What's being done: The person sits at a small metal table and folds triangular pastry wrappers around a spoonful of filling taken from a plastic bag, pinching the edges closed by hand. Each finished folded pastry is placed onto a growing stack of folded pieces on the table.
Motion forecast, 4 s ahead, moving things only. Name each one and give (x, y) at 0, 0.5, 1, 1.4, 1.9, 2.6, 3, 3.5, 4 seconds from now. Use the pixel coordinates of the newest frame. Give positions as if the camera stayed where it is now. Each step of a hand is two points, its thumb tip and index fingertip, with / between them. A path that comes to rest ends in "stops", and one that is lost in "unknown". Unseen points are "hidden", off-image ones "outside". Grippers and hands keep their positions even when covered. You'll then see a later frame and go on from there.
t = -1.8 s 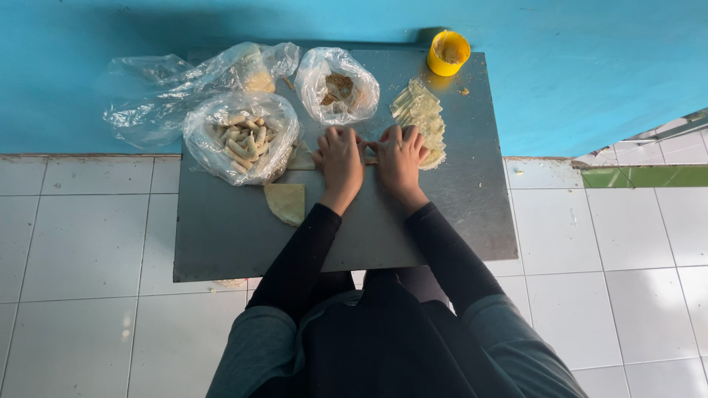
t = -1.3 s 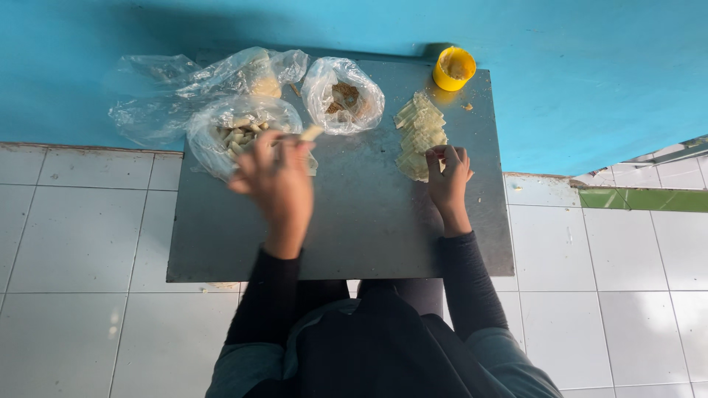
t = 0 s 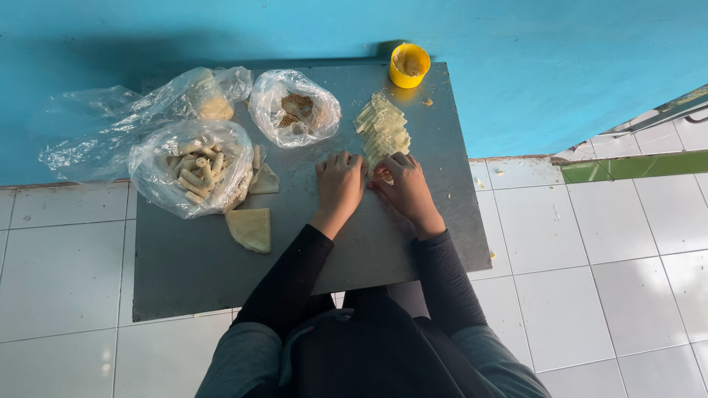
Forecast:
triangular pastry wrapper: hidden (381, 169) (388, 162) (373, 167) (368, 169) (306, 197) (301, 198) (302, 197) (307, 196)
triangular pastry wrapper: hidden hidden (422, 161) (429, 160) (422, 167) (322, 207) stops
small clear plastic spoon: hidden hidden hidden hidden hidden (297, 131) (288, 122) (294, 120) (321, 137)
left hand: (361, 169)/(358, 166) (375, 157)/(366, 154) (370, 159)/(366, 153) (355, 163)/(354, 156) (348, 167)/(346, 161) (287, 201)/(284, 196) stops
right hand: (372, 184)/(379, 172) (384, 166)/(388, 161) (435, 142)/(431, 140) (448, 141)/(443, 140) (432, 147)/(430, 147) (311, 142)/(310, 131) (302, 131)/(301, 124) (303, 111)/(299, 105) (339, 142)/(335, 136)

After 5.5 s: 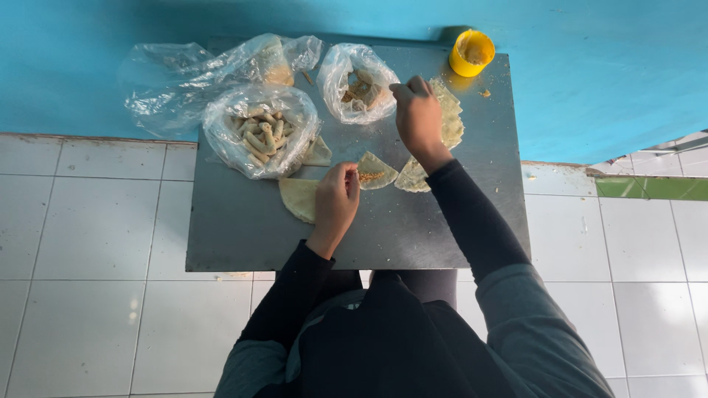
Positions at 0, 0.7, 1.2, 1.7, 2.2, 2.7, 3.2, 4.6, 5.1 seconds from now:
small clear plastic spoon: (377, 94) (374, 95) (392, 166) (395, 156) hidden hidden hidden hidden hidden
right hand: (399, 94)/(391, 86) (388, 91)/(386, 86) (419, 166)/(414, 163) (433, 170)/(420, 161) (390, 155)/(397, 145) (392, 174)/(395, 170) (381, 179)/(380, 166) (375, 183)/(371, 175) (373, 175)/(377, 170)

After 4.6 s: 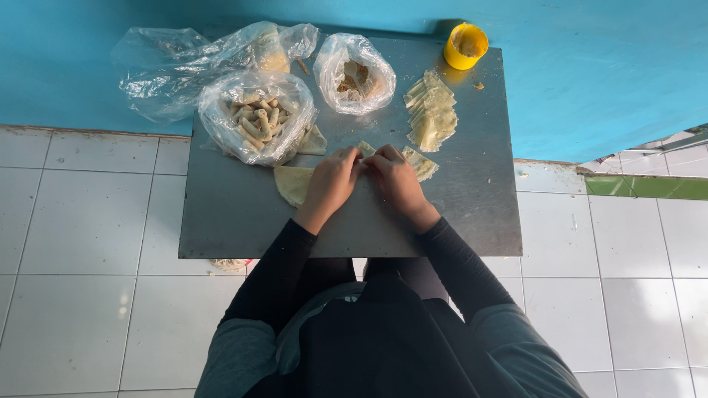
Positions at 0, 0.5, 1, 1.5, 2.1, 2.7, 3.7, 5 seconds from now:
triangular pastry wrapper: (420, 165) (420, 165) (420, 165) (420, 165) (420, 165) (420, 165) (363, 149) (369, 153)
left hand: (361, 165)/(357, 159) (360, 160)/(358, 158) (364, 161)/(357, 158) (365, 160)/(361, 160) (365, 158)/(360, 155) (361, 113)/(347, 111) (288, 116)/(272, 98) (351, 153)/(349, 149)
right hand: (369, 168)/(366, 161) (367, 162)/(372, 157) (365, 160)/(372, 155) (368, 164)/(372, 159) (375, 156)/(375, 149) (371, 114)/(378, 113) (362, 159)/(361, 148) (385, 76)/(379, 63)

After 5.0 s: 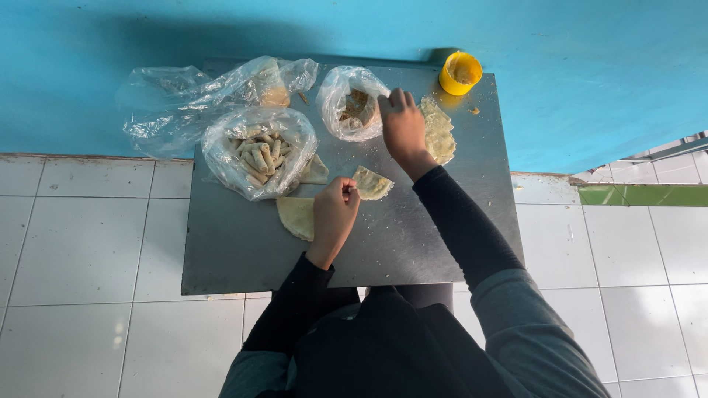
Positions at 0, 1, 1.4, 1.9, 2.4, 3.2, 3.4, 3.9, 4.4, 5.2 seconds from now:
small clear plastic spoon: (370, 109) (380, 138) (381, 184) (389, 184) (359, 111) (359, 111) hidden hidden hidden hidden
left hand: (356, 187)/(353, 183) (355, 191)/(349, 181) (357, 188)/(350, 178) (359, 186)/(353, 176) (363, 190)/(362, 182) (361, 197)/(369, 190) (363, 196)/(369, 188) (363, 187)/(361, 187) (363, 183)/(360, 181) (367, 182)/(360, 181)
right hand: (387, 110)/(380, 98) (411, 145)/(404, 141) (409, 185)/(403, 181) (432, 194)/(412, 185) (386, 133)/(390, 122) (390, 181)/(393, 177) (380, 190)/(385, 178) (372, 194)/(368, 184) (369, 184)/(371, 178) (372, 188)/(376, 180)

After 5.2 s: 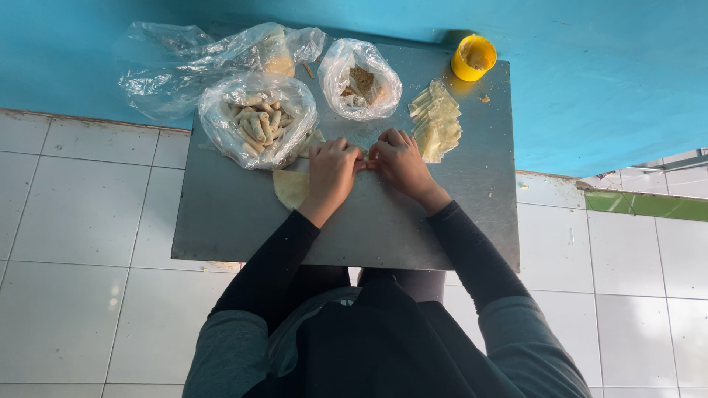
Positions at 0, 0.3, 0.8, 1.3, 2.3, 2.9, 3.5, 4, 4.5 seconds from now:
triangular pastry wrapper: (366, 163) (364, 157) (364, 159) (366, 145) hidden hidden hidden hidden hidden
triangular pastry wrapper: hidden hidden hidden hidden (431, 142) (383, 157) (384, 161) (379, 158) (378, 158)
left hand: (365, 160)/(358, 158) (362, 153)/(353, 153) (359, 154)/(351, 152) (365, 146)/(353, 138) (422, 150)/(406, 131) (372, 150)/(364, 139) (373, 160)/(367, 144) (362, 155)/(358, 141) (362, 155)/(356, 141)
right hand: (370, 167)/(375, 158) (366, 154)/(376, 147) (368, 155)/(373, 150) (394, 121)/(399, 124) (441, 137)/(443, 138) (396, 157)/(401, 144) (364, 102)/(375, 95) (390, 89)/(386, 86) (375, 93)/(373, 87)

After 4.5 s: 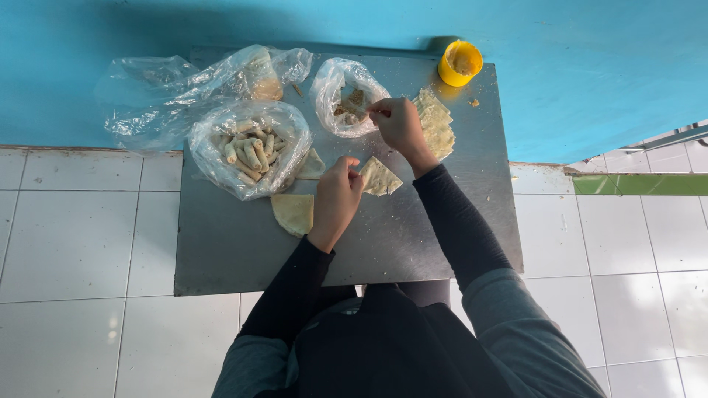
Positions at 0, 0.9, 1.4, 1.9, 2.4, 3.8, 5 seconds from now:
small clear plastic spoon: (356, 109) (392, 179) (393, 185) (405, 145) hidden hidden hidden
left hand: (362, 176)/(355, 162) (361, 175)/(355, 162) (362, 172)/(357, 162) (364, 173)/(361, 164) (372, 179)/(371, 176) (372, 179)/(372, 174) (370, 189)/(371, 185)
right hand: (370, 112)/(366, 105) (420, 188)/(414, 181) (430, 205)/(412, 191) (439, 170)/(434, 161) (401, 171)/(404, 164) (382, 193)/(380, 185) (383, 193)/(387, 188)

